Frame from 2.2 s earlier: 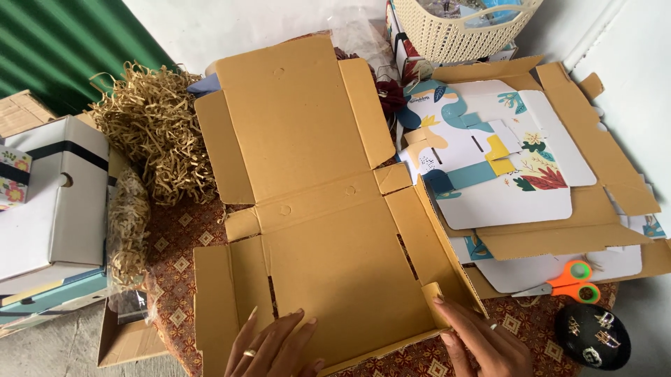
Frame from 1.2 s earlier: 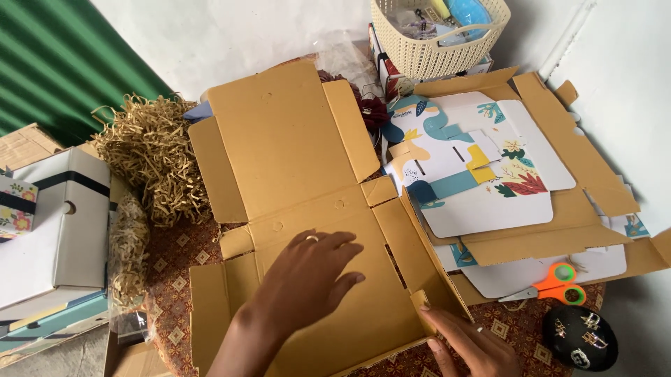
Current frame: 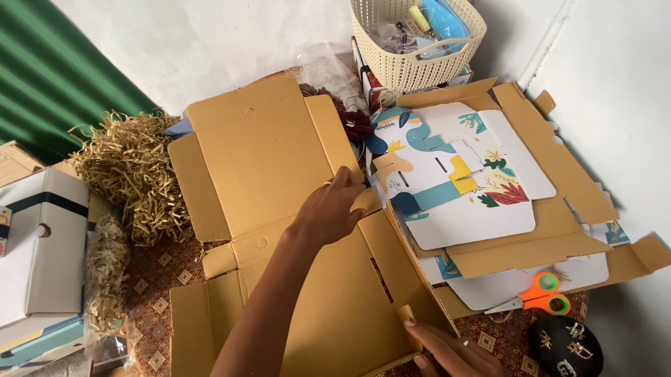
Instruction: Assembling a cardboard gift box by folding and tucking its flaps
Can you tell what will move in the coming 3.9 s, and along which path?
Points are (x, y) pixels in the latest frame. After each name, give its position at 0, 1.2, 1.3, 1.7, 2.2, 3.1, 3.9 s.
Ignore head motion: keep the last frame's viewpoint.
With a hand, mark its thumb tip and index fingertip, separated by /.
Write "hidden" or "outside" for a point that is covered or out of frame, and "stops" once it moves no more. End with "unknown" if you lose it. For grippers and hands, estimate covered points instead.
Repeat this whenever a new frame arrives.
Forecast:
left hand: (362, 212)/(358, 198) (354, 215)/(360, 191) (358, 215)/(360, 191) (359, 222)/(361, 193) (359, 233)/(361, 198) (358, 259)/(365, 213) (361, 275)/(367, 231)

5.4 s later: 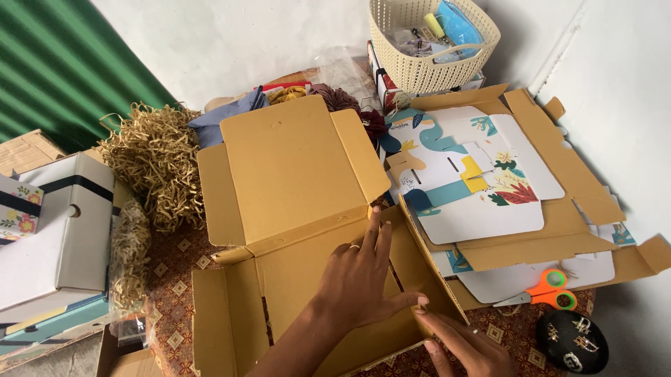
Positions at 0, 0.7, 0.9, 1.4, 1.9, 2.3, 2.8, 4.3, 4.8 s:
right hand: (430, 336)/(422, 311) (445, 338)/(440, 309) (453, 333)/(448, 316) (448, 328)/(464, 331) (442, 323)/(449, 290) (447, 320)/(446, 284) (448, 318)/(445, 283) (436, 329)/(437, 287) (431, 339)/(430, 290)

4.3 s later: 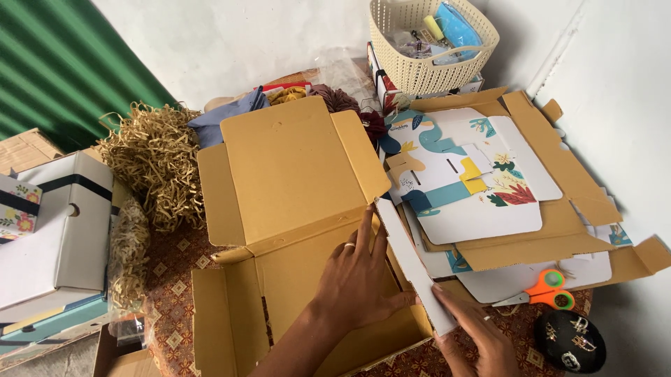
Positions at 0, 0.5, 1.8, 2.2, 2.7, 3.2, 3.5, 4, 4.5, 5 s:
left hand: (424, 298)/(386, 222) (416, 299)/(387, 231) (393, 300)/(388, 241) (388, 297)/(383, 254) (369, 287)/(372, 269) (348, 273)/(374, 262) (342, 267)/(380, 256) (350, 264)/(383, 252) (358, 264)/(382, 239) (355, 263)/(375, 226)
right hand: (436, 330)/(437, 288) (431, 340)/(431, 291) (393, 365)/(404, 267) (387, 361)/(401, 271) (384, 365)/(397, 276) (396, 339)/(392, 277) (392, 288)/(398, 289) (384, 281)/(383, 237) (379, 271)/(383, 238) (378, 271)/(384, 237)

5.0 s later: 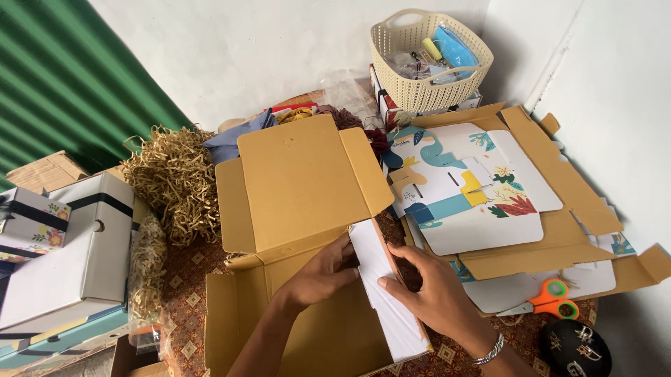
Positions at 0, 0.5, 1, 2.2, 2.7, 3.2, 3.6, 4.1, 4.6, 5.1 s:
left hand: (360, 273)/(378, 237) (359, 275)/(377, 237) (368, 269)/(378, 237) (367, 263)/(369, 235) (382, 287)/(375, 256) (380, 286)/(374, 262) (384, 285)/(376, 256) (385, 285)/(377, 253) (390, 283)/(376, 259) (391, 289)/(375, 238)
right hand: (382, 280)/(387, 248) (382, 280)/(388, 250) (387, 280)/(390, 251) (397, 279)/(392, 251) (394, 279)/(391, 251) (396, 282)/(384, 251) (394, 283)/(384, 250) (392, 281)/(384, 251) (374, 261)/(385, 248) (369, 232)/(368, 215)

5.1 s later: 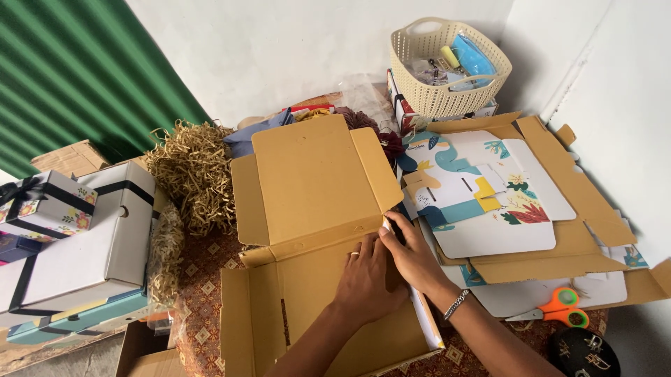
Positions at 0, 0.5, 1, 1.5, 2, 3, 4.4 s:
left hand: (401, 287)/(388, 237) (393, 282)/(392, 249) (390, 285)/(390, 267) (358, 281)/(360, 262) (278, 260)/(286, 247) (249, 261)/(253, 262) (274, 274)/(269, 264)
right hand: (383, 229)/(382, 214) (384, 233)/(385, 227) stops

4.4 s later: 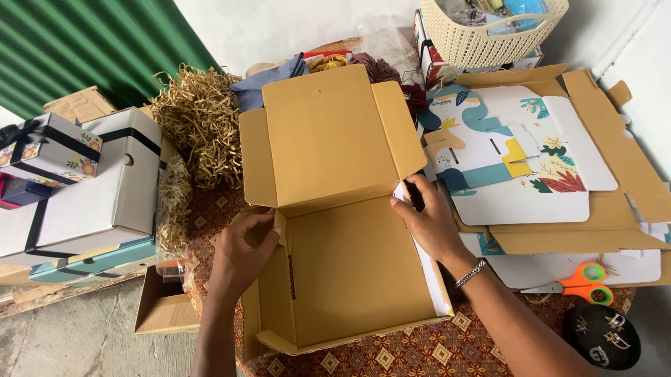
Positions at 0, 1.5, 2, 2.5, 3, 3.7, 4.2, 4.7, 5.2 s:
left hand: (279, 231)/(275, 220) (271, 293)/(253, 253) (272, 304)/(255, 256) (257, 314)/(246, 262) (268, 303)/(254, 257) (287, 295)/(272, 253) (297, 291)/(286, 255) (287, 282)/(284, 256) (293, 280)/(297, 256)

